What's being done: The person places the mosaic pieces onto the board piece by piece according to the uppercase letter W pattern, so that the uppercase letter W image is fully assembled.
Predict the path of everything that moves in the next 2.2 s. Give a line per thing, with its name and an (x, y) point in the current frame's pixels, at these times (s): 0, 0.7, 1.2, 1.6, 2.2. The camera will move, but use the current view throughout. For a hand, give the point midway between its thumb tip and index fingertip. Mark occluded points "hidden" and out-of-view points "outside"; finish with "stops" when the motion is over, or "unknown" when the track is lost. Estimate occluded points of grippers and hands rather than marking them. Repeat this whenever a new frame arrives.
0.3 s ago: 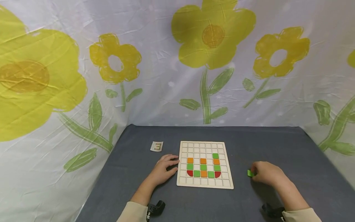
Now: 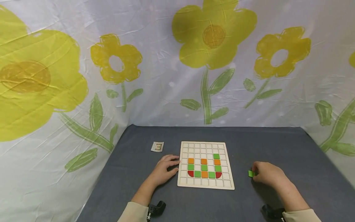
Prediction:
green square mosaic tile: (252, 174) (243, 167) (219, 157) (200, 157) (191, 156)
right hand: (249, 174) (239, 168) (216, 159) (197, 158) (189, 156)

